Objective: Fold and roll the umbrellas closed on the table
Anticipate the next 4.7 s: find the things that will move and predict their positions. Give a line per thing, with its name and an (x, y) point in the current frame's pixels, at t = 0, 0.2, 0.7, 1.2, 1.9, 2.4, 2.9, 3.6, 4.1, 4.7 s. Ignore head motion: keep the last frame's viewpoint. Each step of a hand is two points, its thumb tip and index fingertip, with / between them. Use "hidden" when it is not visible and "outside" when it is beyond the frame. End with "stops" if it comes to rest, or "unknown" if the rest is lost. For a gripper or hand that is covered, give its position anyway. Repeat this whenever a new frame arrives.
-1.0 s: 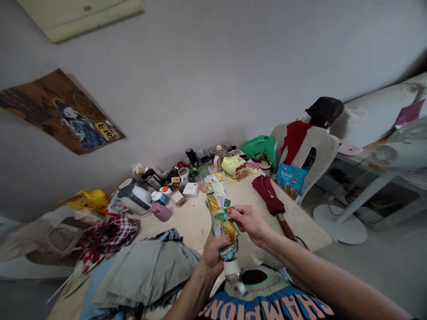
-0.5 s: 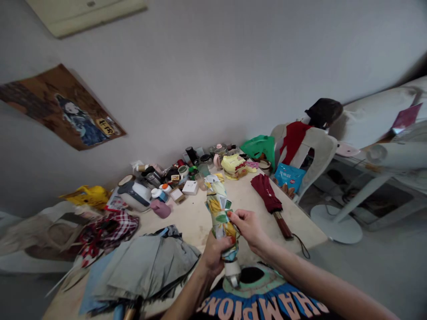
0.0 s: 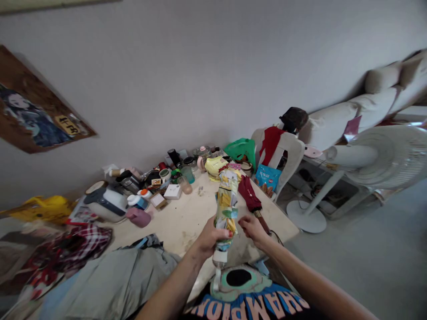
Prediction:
yellow floral folding umbrella: (226, 213) (227, 211) (233, 207) (238, 202) stops
beige umbrella with black lining and wooden handle: (123, 283) (123, 283) (123, 283) (123, 283) (103, 302) (72, 315) outside (122, 266) (126, 264) (134, 252)
left hand: (232, 235)/(231, 225) (237, 220)/(234, 218) unknown
right hand: (239, 223)/(241, 224) (257, 234)/(258, 235) (270, 238)/(271, 229) (269, 230)/(270, 220) unknown

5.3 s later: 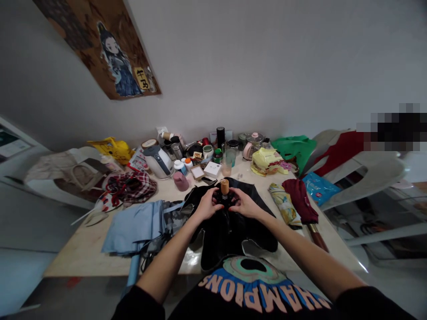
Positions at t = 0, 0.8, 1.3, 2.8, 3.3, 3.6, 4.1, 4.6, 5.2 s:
left hand: (221, 207)/(220, 190) (220, 210)/(211, 193) (227, 208)/(223, 191) (199, 195)/(198, 188) (210, 194)/(213, 194) (216, 194)/(219, 193) (209, 200)/(209, 194) (201, 209)/(204, 204) (203, 204)/(206, 200)
right hand: (231, 209)/(227, 189) (229, 207)/(226, 183) (226, 200)/(226, 188) (220, 198)/(223, 189) (217, 200)/(220, 190) (219, 201)/(220, 191) stops

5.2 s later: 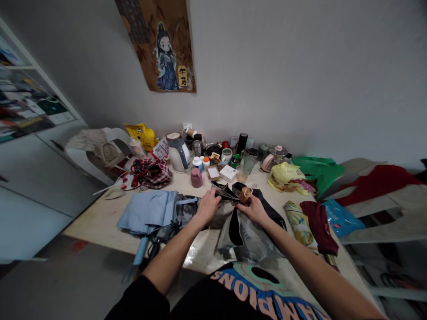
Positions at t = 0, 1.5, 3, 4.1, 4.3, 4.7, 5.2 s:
beige umbrella with black lining and wooden handle: (243, 228) (243, 227) (241, 228) (258, 202) (251, 190) (248, 180) (246, 188)
left hand: (219, 205)/(221, 201) (226, 199)/(232, 195) (226, 205)/(228, 205) (227, 212)/(242, 235) (233, 199)/(242, 214) (244, 199)/(246, 201) (241, 205)/(243, 206)
right hand: (238, 205)/(241, 200) (238, 205)/(241, 201) (234, 207)/(239, 204) (240, 209)/(239, 212) (229, 222)/(230, 221) (236, 223)/(230, 214) (258, 209)/(252, 205)

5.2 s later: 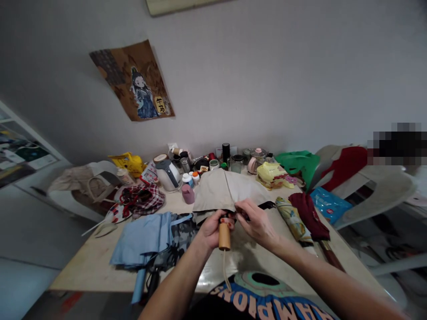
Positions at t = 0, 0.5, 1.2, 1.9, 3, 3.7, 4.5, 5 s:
beige umbrella with black lining and wooden handle: (228, 194) (232, 191) (224, 187) (240, 197) (240, 205) (243, 213) (247, 218) (245, 213)
left hand: (227, 211)/(228, 211) (233, 216)/(233, 216) (214, 204)/(208, 205) (223, 206)/(229, 203) (234, 212)/(243, 217) (241, 221)/(246, 226) (242, 223)/(247, 231) (242, 223)/(248, 231)
right hand: (240, 211)/(234, 208) (239, 224)/(231, 222) (258, 206)/(257, 204) (245, 203)/(241, 207) (260, 214)/(256, 215) (263, 194)/(260, 195) (271, 198)/(270, 188) (265, 231)/(260, 224)

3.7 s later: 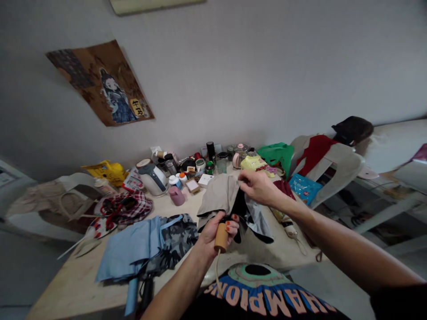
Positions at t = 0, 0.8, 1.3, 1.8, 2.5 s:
right hand: (243, 183)/(240, 185) (248, 185)/(247, 176) (247, 216)/(242, 211) (243, 215)/(237, 219) (243, 218)/(233, 218)

